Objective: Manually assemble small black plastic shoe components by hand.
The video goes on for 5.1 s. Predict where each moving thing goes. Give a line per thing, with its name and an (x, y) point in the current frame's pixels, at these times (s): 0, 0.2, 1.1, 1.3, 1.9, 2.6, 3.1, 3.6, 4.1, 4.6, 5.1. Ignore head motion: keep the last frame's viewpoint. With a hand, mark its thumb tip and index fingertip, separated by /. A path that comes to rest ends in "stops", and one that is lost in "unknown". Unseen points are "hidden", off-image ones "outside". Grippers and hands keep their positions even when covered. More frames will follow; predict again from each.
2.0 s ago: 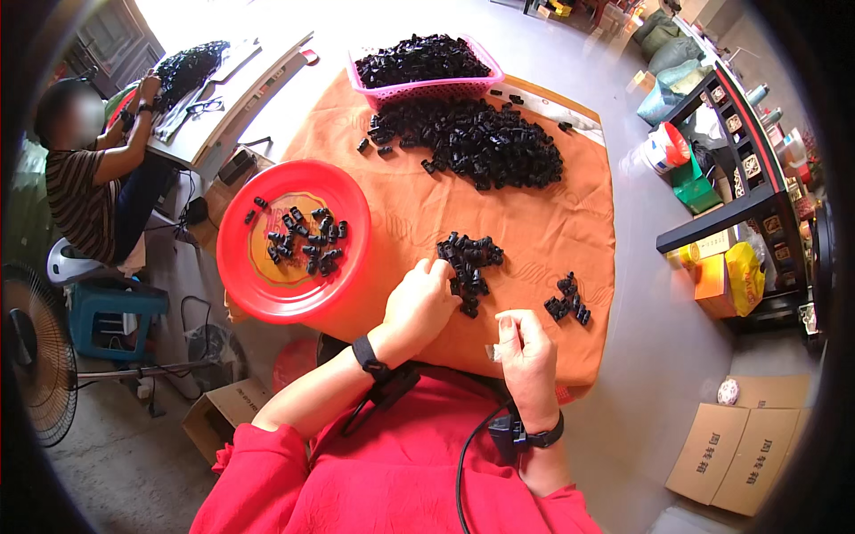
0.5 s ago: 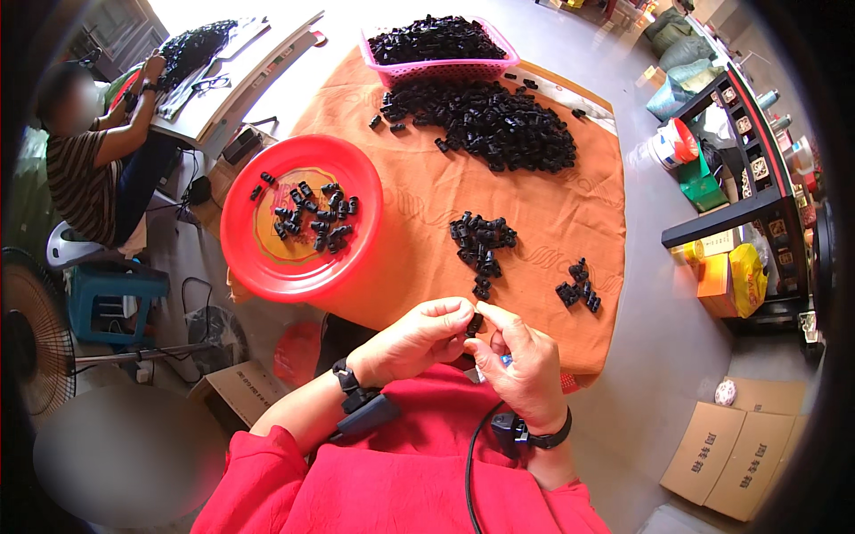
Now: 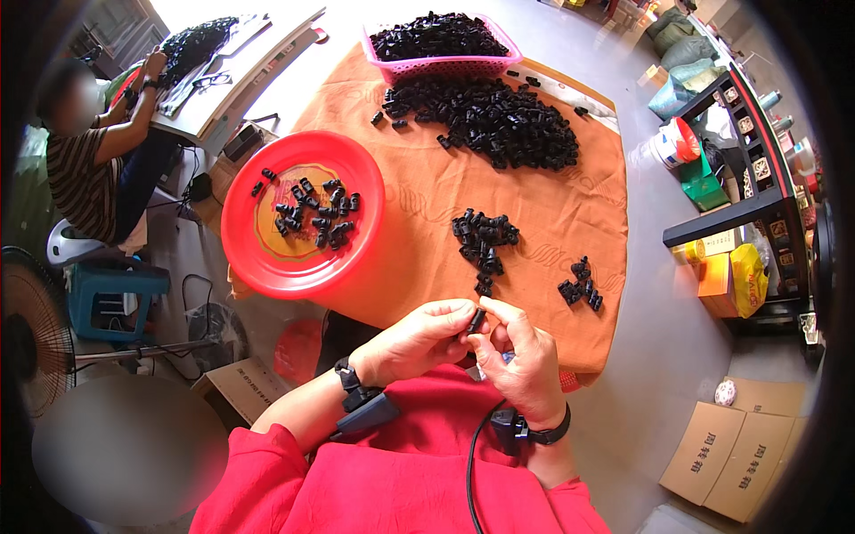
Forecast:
small metal blade: (508, 356) (507, 357) (484, 363) (491, 354) (476, 341) (476, 340) (475, 337) (481, 339) (474, 337) (473, 337) (484, 337)
right hand: (474, 341)/(486, 304) (472, 341)/(486, 305) (491, 323)/(487, 323) (494, 318)/(490, 318) (494, 315)/(496, 299) (495, 311)/(497, 300) (495, 310)/(495, 303) (503, 310)/(503, 301) (496, 309)/(496, 302) (493, 314)/(492, 306) (504, 311)/(504, 302)

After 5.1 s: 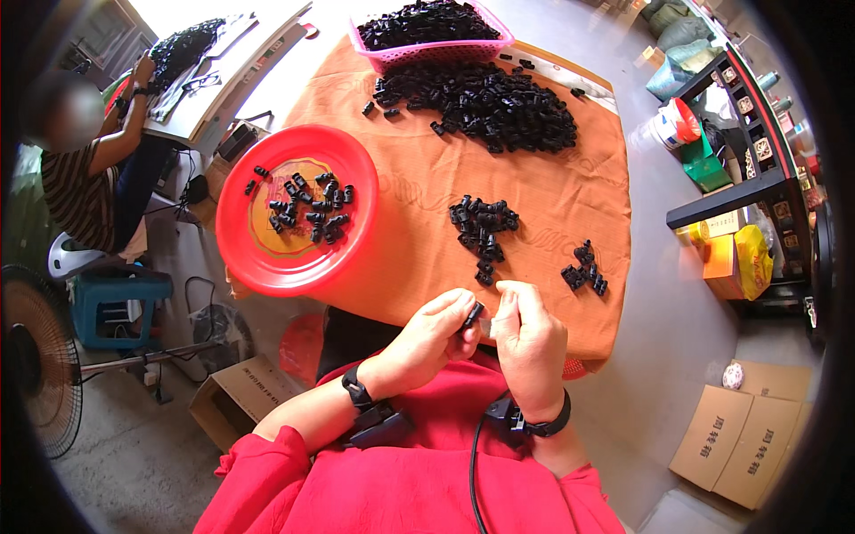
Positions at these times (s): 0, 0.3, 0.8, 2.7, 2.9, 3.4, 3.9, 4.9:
small metal blade: (486, 327) (478, 329) (476, 328) (488, 327) (477, 333) (475, 333) (477, 334) (521, 287)
left hand: (470, 297)/(477, 317) (471, 300)/(475, 318) (471, 301)/(475, 319) (471, 305)/(473, 326) (470, 304)/(473, 324) (472, 305)/(474, 323) (472, 303)/(475, 322) (440, 273)/(447, 285)
right hand: (505, 299)/(505, 289) (497, 301)/(496, 291) (496, 301)/(496, 291) (509, 301)/(508, 292) (497, 304)/(496, 299) (496, 305)/(493, 301) (495, 305)/(495, 302) (534, 271)/(530, 273)

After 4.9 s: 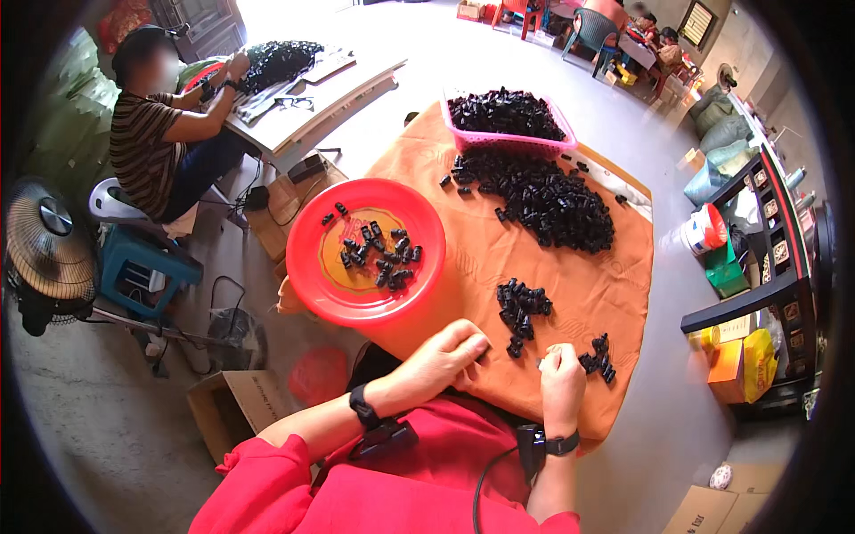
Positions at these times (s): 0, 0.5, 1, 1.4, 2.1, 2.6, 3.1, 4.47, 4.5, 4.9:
small metal blade: (541, 363) (534, 353) (532, 354) (539, 343) hidden hidden hidden hidden hidden (527, 284)
bunch of black plastic parts: hidden hidden hidden (566, 225) (566, 225) (561, 226) (557, 229) (522, 281) (522, 284) (513, 304)
left hand: (482, 336)/(484, 347) (369, 250)/(367, 237) (518, 294)/(517, 275) (517, 265)/(512, 257) (513, 237)/(506, 219) (520, 221)/(504, 199) (530, 216)/(514, 206) (522, 255)/(517, 248) (521, 258)/(516, 250) (513, 284)/(511, 267)
right hand: (555, 351)/(551, 353) (549, 340)/(553, 343) (548, 338)/(551, 344) (541, 338)/(544, 341) (611, 248)/(613, 243) (598, 235)/(598, 224) (585, 226)/(584, 217) (540, 272)/(534, 257) (540, 274)/(534, 259) (532, 296)/(529, 277)

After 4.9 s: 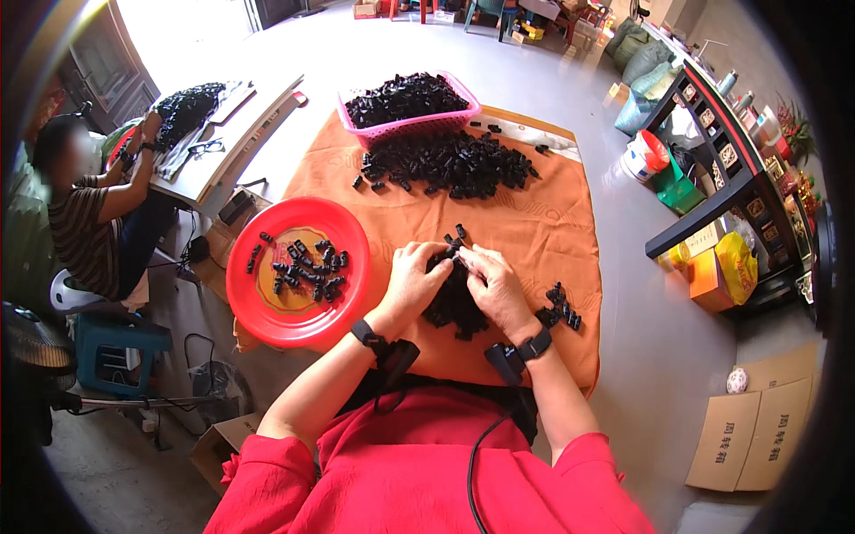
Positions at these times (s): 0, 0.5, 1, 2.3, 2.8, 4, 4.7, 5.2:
small metal blade: (462, 260) (492, 272) (526, 286) (519, 330) (494, 343) (500, 318) (490, 295) (482, 281)
small black plastic part: hidden hidden hidden (464, 329) (459, 362) (465, 329) (467, 302) (467, 310)
left hand: (448, 264)/(443, 248) (446, 290)/(446, 260) (420, 302)/(431, 279) (460, 336)/(458, 332) (450, 358)/(460, 364) (456, 322)/(476, 323) (460, 295)/(477, 300) (461, 300)/(472, 306)
right hand: (471, 270)/(463, 253) (482, 285)/(472, 265) (525, 284)/(519, 267) (509, 331)/(502, 314) (499, 351)/(488, 336) (513, 320)/(499, 320) (502, 292)/(489, 292) (494, 271)/(481, 281)

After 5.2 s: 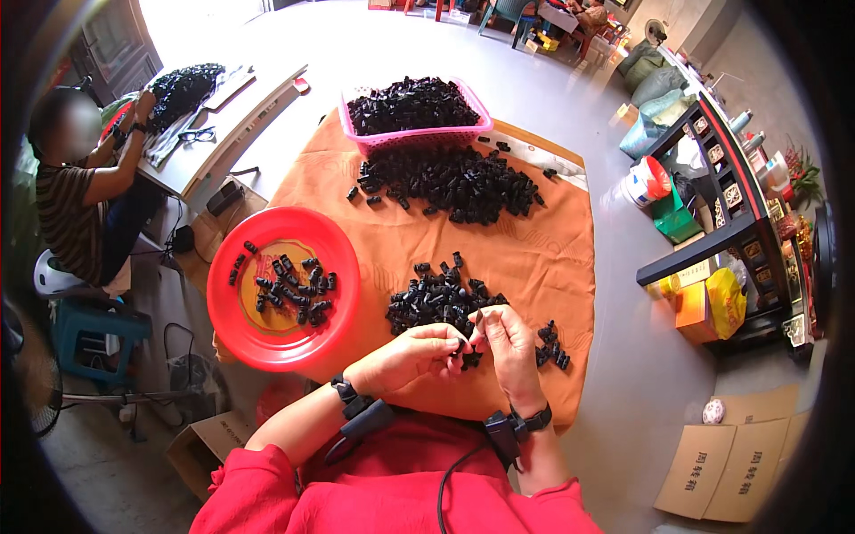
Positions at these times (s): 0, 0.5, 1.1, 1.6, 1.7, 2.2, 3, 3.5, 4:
small metal blade: (478, 320) (478, 327) (475, 340) (469, 360) (472, 369) (471, 368) (459, 386) stops
small black plastic part: (460, 348) (459, 353) (452, 369) (455, 375) (457, 374) (453, 353) (449, 375) stops
left hand: (455, 338)/(465, 345) (454, 346)/(466, 355) (450, 362)/(463, 369) (451, 369)/(459, 375) (452, 369)/(459, 374) (447, 348)/(460, 352) (445, 366)/(459, 376) stops
right hand: (492, 313)/(477, 320) (490, 320)/(477, 328) (486, 335)/(476, 341) (482, 352)/(473, 356) (482, 354)/(474, 359) (485, 355)/(474, 358) (466, 372)/(468, 357) stops

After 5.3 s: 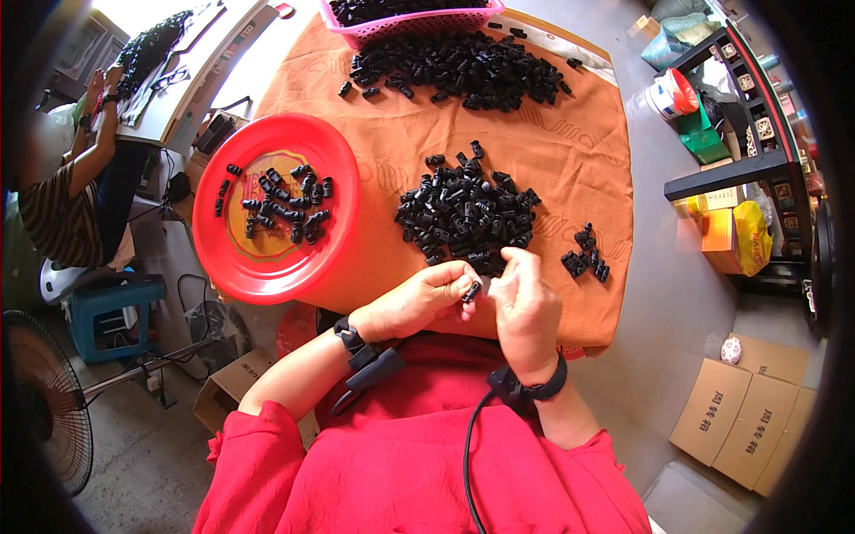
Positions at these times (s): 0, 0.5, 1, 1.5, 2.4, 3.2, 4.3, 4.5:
small metal blade: (492, 287) (481, 301) (480, 302) (502, 294) (503, 294) (488, 323) (476, 332) (480, 329)
right hand: (499, 278)/(508, 253) (491, 282)/(491, 267) (491, 283)/(491, 270) (512, 277)/(516, 257) (519, 274)/(517, 262) (491, 295)/(493, 287) (480, 306)/(490, 294) (483, 305)/(493, 295)

